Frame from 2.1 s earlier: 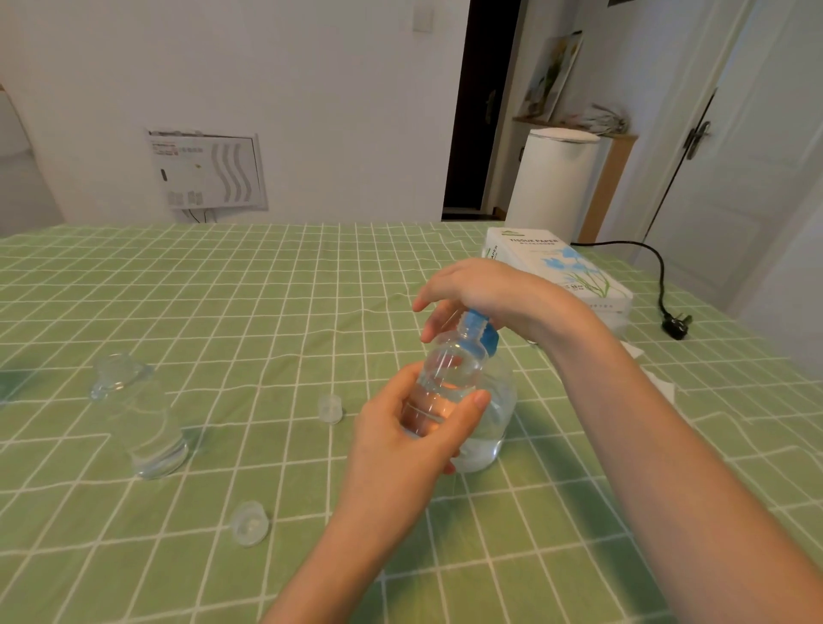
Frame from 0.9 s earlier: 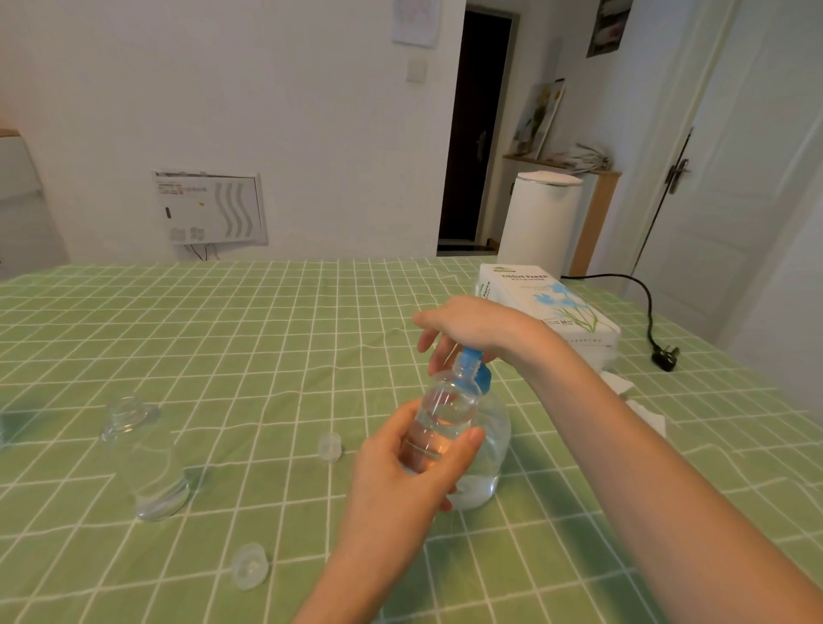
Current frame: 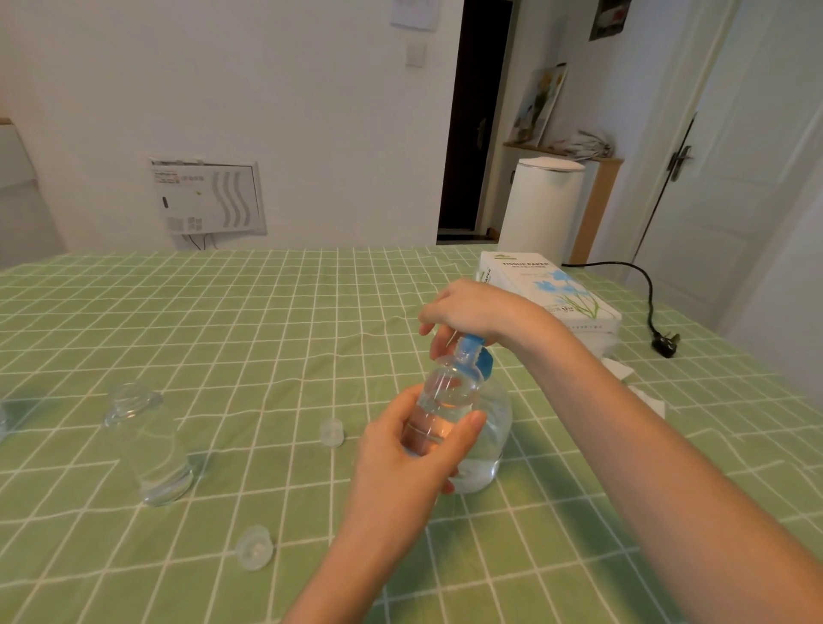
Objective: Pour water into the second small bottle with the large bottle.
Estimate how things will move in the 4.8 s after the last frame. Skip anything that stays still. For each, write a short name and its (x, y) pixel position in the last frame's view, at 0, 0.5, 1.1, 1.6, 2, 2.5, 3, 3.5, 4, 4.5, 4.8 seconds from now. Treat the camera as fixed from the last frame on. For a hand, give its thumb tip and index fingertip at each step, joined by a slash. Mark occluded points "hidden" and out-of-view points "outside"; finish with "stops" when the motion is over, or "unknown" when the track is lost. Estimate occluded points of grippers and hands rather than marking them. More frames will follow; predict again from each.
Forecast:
right hand: (423, 319)/(421, 338) (420, 314)/(422, 330) (419, 332)/(422, 338) (418, 315)/(418, 325) (418, 330)/(420, 336) (421, 313)/(424, 325) (421, 327)/(414, 342) (419, 317)/(425, 322) (419, 321)/(424, 328) (414, 330)/(421, 333) (421, 310)/(425, 315)

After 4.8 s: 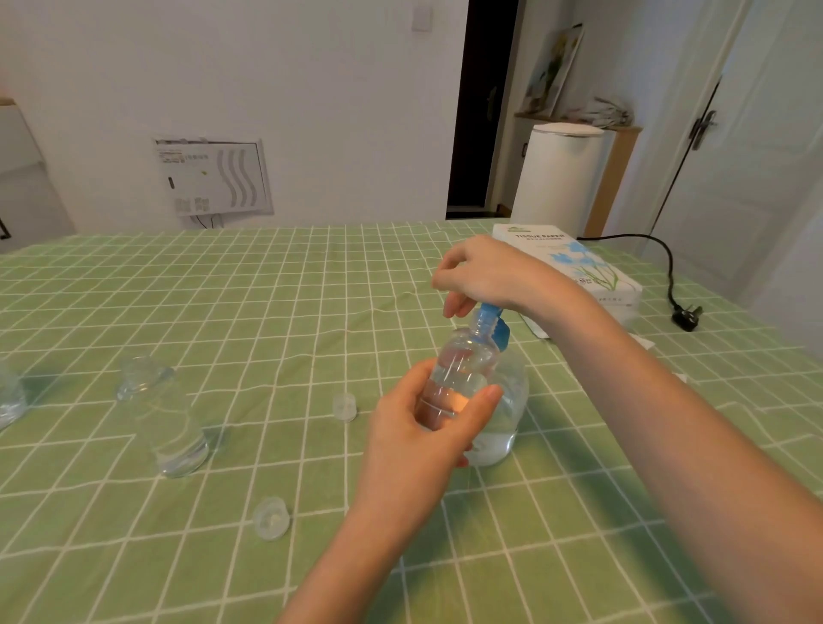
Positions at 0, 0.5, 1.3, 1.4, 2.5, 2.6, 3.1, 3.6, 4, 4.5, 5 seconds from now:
right hand: (434, 282)/(438, 288) (428, 302)/(430, 310) (428, 295)/(430, 300) (428, 292)/(424, 300) (426, 283)/(426, 289) (425, 287)/(425, 293) (428, 290)/(426, 297) (430, 304)/(423, 307) (427, 284)/(424, 288) (423, 295)/(420, 298) (429, 299)/(420, 303)

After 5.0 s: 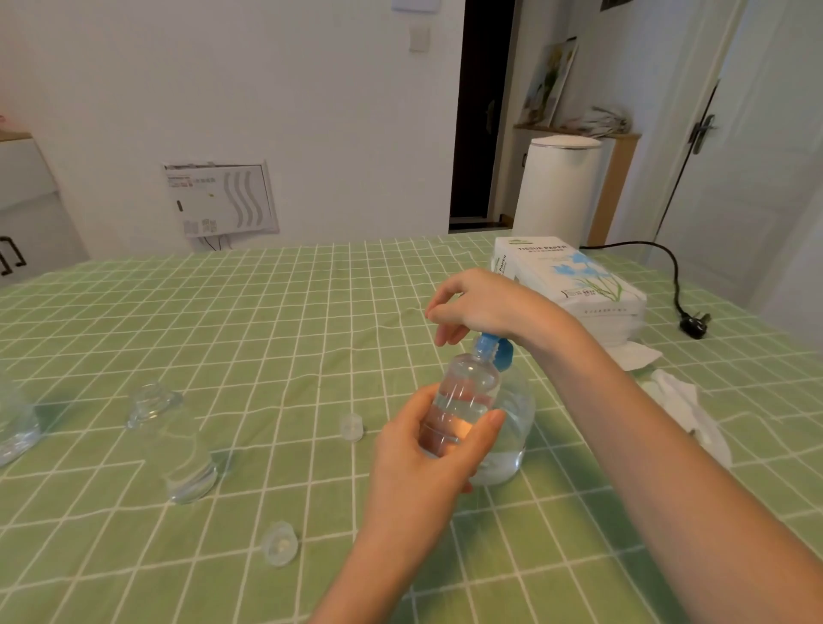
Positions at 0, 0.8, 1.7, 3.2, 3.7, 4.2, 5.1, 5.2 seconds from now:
left hand: (506, 417)/(492, 401) (504, 415)/(491, 404) (505, 414)/(493, 403) (511, 412)/(497, 401) (508, 413)/(498, 401) (506, 417)/(494, 410) (501, 412)/(470, 363) (501, 417)/(468, 364)
right hand: (432, 317)/(423, 320) (424, 315)/(422, 317) (432, 299)/(428, 305) (427, 304)/(423, 308) (430, 303)/(426, 307) (429, 313)/(423, 319) (423, 289)/(415, 298) (423, 288)/(416, 298)

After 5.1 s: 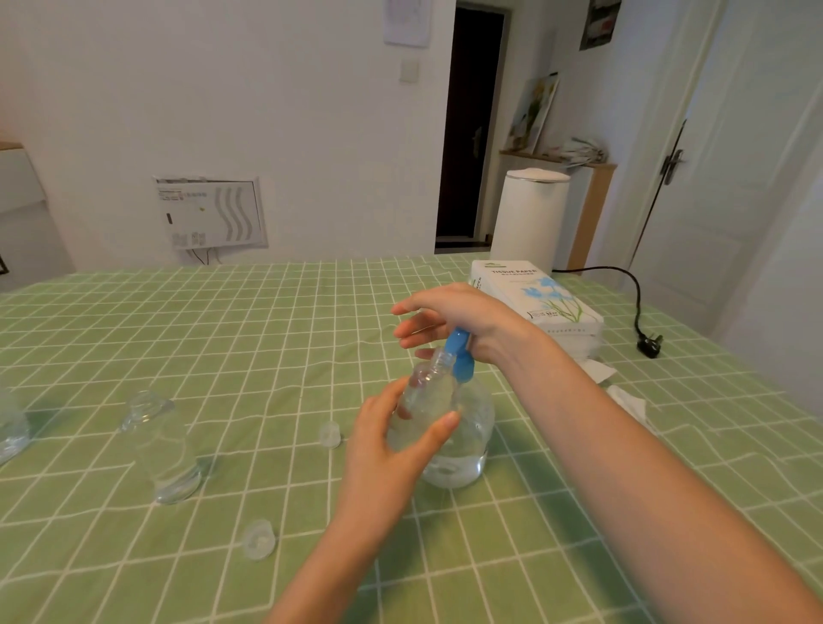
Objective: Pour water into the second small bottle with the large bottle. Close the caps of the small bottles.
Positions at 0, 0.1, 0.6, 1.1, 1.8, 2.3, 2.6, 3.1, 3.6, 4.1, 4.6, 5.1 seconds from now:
small clear plastic bottle: (419, 409) (419, 410) (340, 529) outside outside outside outside outside outside outside outside outside
small translucent bottle cap: (259, 538) (259, 538) (259, 538) (259, 538) (270, 502) (250, 490) (220, 491) (227, 498) (224, 493) (224, 500) (240, 509) (239, 503)
left hand: (457, 418)/(435, 375) (457, 422)/(433, 376) (406, 488)/(381, 426) outside/(163, 559) (202, 619)/(207, 541) (247, 604)/(244, 524) (247, 611)/(248, 525) (243, 601)/(245, 509) (246, 598)/(248, 511) (245, 607)/(250, 517) (264, 611)/(263, 520) (264, 609)/(267, 518)
right hand: (397, 309)/(390, 316) (397, 308)/(390, 317) (401, 284)/(387, 285) (235, 561)/(258, 500) (240, 529)/(264, 480) (232, 519)/(239, 458) (220, 508)/(189, 468) (213, 522)/(195, 482) (216, 508)/(188, 469) (217, 520)/(209, 486) (191, 544)/(242, 495) (221, 526)/(208, 451)

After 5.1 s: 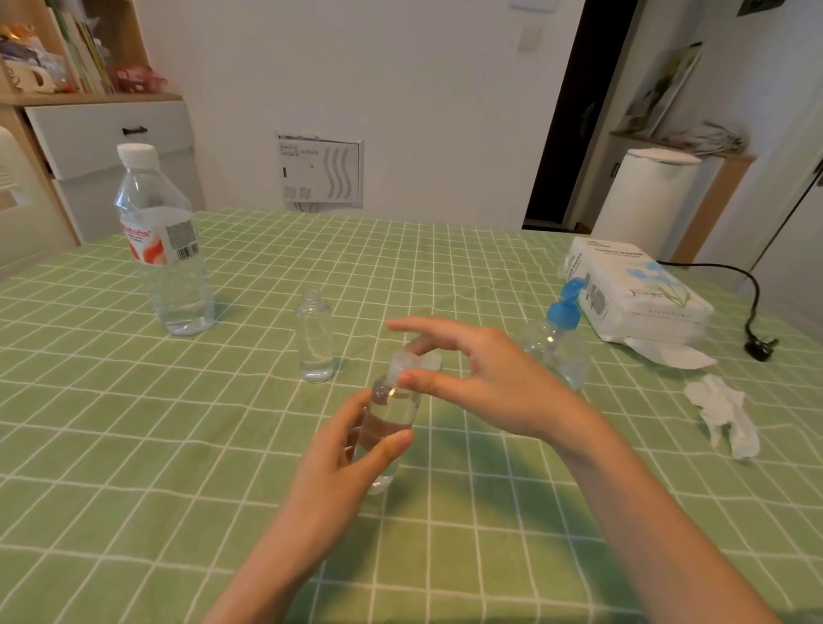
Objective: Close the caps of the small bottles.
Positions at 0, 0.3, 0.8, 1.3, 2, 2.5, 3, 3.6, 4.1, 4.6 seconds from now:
small clear plastic bottle: (387, 426) (392, 412) (379, 368) (377, 364) (359, 376) stops
small clear plastic bottle: (315, 336) (315, 336) (315, 336) (315, 336) (315, 336) (305, 344) (300, 458) (340, 462) (351, 455) (350, 452)
small translucent bottle cap: (405, 365) (400, 351) (380, 328) stops
small translucent bottle cap: (432, 362) (432, 362) (432, 362) (432, 362) (434, 381) (427, 406) (372, 414) (346, 402) (362, 399) (356, 394)
left hand: (413, 442)/(407, 391) (417, 423)/(402, 384) (401, 386)/(389, 353) (400, 391)/(375, 350) (336, 353)/(287, 325) (335, 348)/(319, 333) (345, 482)/(338, 429) (384, 492)/(378, 437) (397, 482)/(385, 438) (396, 476)/(383, 433)
right hand: (388, 380)/(375, 332) (381, 358)/(369, 340) (413, 358)/(427, 306) (409, 372)/(440, 340) (424, 386)/(433, 376) (415, 411)/(416, 393) (367, 415)/(359, 389) (358, 397)/(340, 359) (343, 405)/(363, 377) (349, 397)/(344, 369)

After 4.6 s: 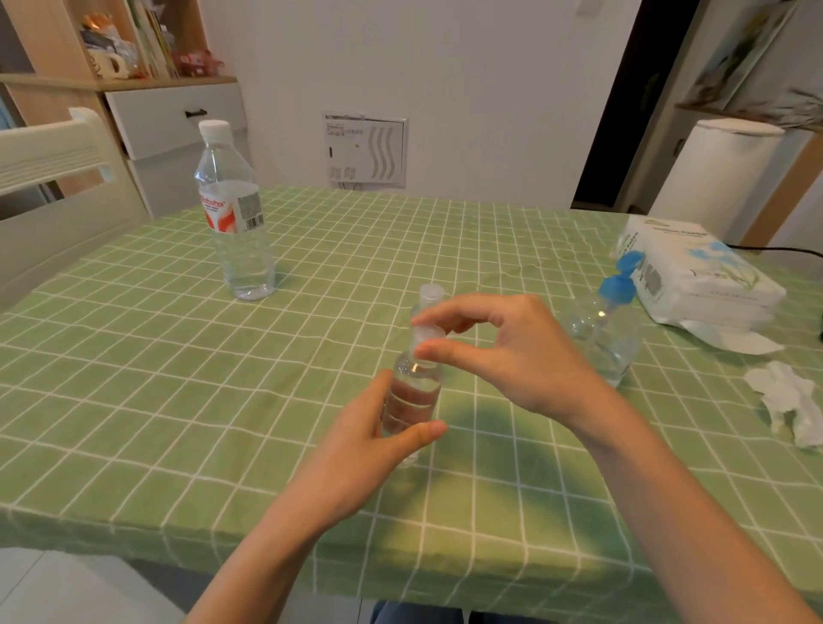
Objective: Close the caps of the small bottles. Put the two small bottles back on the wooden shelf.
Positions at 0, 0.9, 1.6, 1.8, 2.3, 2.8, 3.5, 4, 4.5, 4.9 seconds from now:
small clear plastic bottle: (426, 319) (426, 319) (426, 319) (426, 319) (426, 319) (426, 319) (431, 349) (516, 379) (483, 288) (519, 168)
small clear plastic bottle: (411, 398) (416, 402) (415, 399) (421, 402) (417, 398) (411, 391) (372, 388) (378, 388) (403, 308) (382, 222)
small translucent bottle cap: (432, 295) (432, 295) (432, 295) (432, 295) (432, 295) (432, 295) (430, 295) (528, 298) (505, 259) (533, 184)
small translucent bottle cap: (427, 337) (431, 341) (428, 341) (437, 342) (430, 340) (426, 338) (370, 323) (366, 312) (395, 267) (374, 207)
left hand: (449, 427)/(435, 390) (455, 432)/(440, 394) (453, 429)/(441, 382) (458, 435)/(443, 397) (458, 429)/(445, 380) (442, 416)/(428, 392) (408, 391)/(397, 366) (413, 400)/(402, 349) (420, 327)/(422, 302) (405, 258)/(404, 250)
right hand: (409, 351)/(405, 325) (404, 367)/(424, 335) (414, 351)/(401, 322) (403, 364)/(425, 331) (409, 365)/(397, 322) (398, 354)/(397, 323) (393, 349)/(409, 326) (474, 355)/(483, 350) (478, 309)/(480, 301) (507, 235)/(500, 232)

